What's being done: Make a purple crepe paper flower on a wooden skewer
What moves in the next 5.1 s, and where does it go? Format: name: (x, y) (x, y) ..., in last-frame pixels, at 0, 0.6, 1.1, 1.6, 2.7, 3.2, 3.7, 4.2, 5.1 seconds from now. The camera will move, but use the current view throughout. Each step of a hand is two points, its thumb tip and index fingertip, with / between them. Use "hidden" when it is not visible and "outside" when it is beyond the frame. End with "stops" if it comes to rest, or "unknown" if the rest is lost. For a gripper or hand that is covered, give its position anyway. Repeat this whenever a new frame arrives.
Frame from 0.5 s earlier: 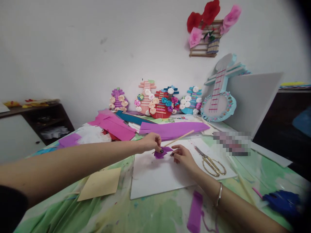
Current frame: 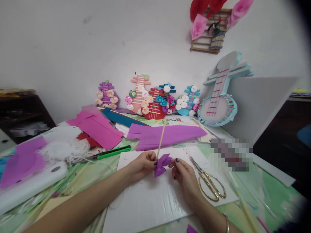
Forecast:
purple crepe paper flower on a wooden skewer: (161, 164) (160, 164) (160, 165) (161, 165) (161, 184) stops
right hand: (175, 160)/(171, 164) (174, 162)/(168, 167) (173, 163)/(168, 172) (173, 163)/(168, 172) (169, 163)/(165, 162) (171, 162)/(166, 161) stops

